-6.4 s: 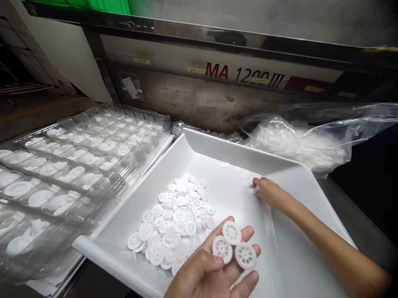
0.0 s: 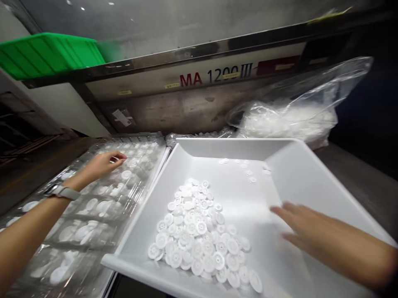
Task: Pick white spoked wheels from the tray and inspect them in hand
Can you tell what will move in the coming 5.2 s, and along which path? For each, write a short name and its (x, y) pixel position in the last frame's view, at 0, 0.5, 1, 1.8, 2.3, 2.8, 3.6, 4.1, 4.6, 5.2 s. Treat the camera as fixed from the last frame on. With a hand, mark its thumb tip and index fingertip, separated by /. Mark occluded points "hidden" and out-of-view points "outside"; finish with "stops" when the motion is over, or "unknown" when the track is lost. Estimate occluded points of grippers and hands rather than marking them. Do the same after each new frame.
white spoked wheel: hidden hidden hidden (224, 162) (249, 171) (255, 253) (223, 260) (216, 249) (216, 254) (215, 256)
white spoked wheel: hidden hidden hidden hidden hidden (260, 234) (228, 233) (222, 225) (222, 228) (221, 229)
white spoked wheel: hidden hidden hidden hidden hidden (261, 169) (233, 217) (226, 210) (223, 212) (223, 212)
white spoked wheel: hidden hidden hidden hidden hidden hidden (263, 212) (247, 214) (235, 216) (237, 214)
left hand: (128, 160)/(125, 159) (150, 171)/(154, 167) (227, 167)/(225, 161) (233, 164)/(231, 162) (248, 160)/(252, 163) (258, 224)/(255, 205) (220, 219)/(235, 206) (215, 213)/(229, 193) (210, 216)/(223, 205) (209, 217)/(222, 206)

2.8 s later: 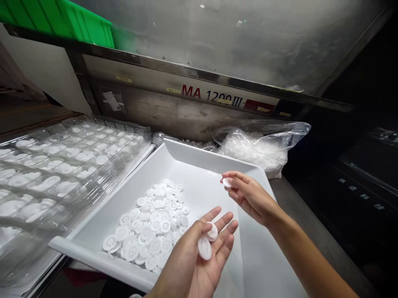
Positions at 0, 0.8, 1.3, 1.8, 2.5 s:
white spoked wheel: (205, 247) (178, 252) (175, 239) (173, 247) (172, 248)
white spoked wheel: (212, 232) (188, 230) (185, 221) (184, 226) (183, 227)
white spoked wheel: (227, 182) (195, 217) (191, 209) (189, 212) (188, 213)
white spoked wheel: hidden (218, 214) (207, 215) (197, 216) (199, 215)
left hand: (213, 223)/(215, 210) (185, 216)/(200, 209) (182, 210)/(198, 196) (176, 214)/(190, 207) (175, 214)/(189, 208)
right hand: (226, 176)/(223, 176) (216, 214)/(207, 194) unknown

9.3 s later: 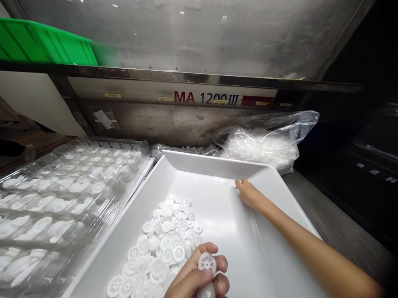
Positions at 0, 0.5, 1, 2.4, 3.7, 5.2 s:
white spoked wheel: hidden (204, 285) (201, 283) (195, 277) (205, 294) (194, 283)
white spoked wheel: hidden (204, 254) (202, 255) (193, 249) (206, 266) (196, 252)
white spoked wheel: hidden (230, 195) (210, 242) (201, 230) (225, 274) (211, 260)
white spoked wheel: hidden hidden (224, 230) (215, 228) hidden hidden
right hand: (236, 195)/(237, 189) (226, 197)/(227, 194) (219, 250)/(213, 245) (211, 241)/(205, 219) (202, 215)/(202, 216) (222, 242)/(206, 237)

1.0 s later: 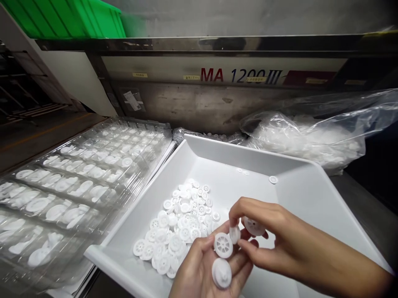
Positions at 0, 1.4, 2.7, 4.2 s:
white spoked wheel: (221, 272) (214, 263) (228, 287) (216, 272)
white spoked wheel: (223, 245) (212, 236) (229, 257) (219, 241)
white spoked wheel: (234, 234) (223, 219) (252, 273) (237, 255)
white spoked wheel: (254, 225) (241, 221) hidden hidden
left hand: (217, 229)/(237, 216) (207, 227)/(219, 216) (221, 243)/(248, 232) (213, 232)/(229, 221)
right hand: (245, 245)/(239, 238) (235, 233)/(228, 208) (222, 203)/(222, 205) (250, 238)/(230, 228)

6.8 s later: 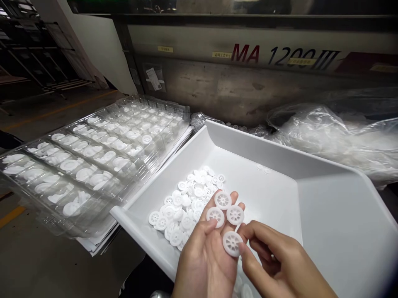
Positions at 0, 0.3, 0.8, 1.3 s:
right hand: (238, 240)/(240, 260) (233, 238)/(247, 260) (235, 239)/(244, 262) (256, 196)/(272, 216)

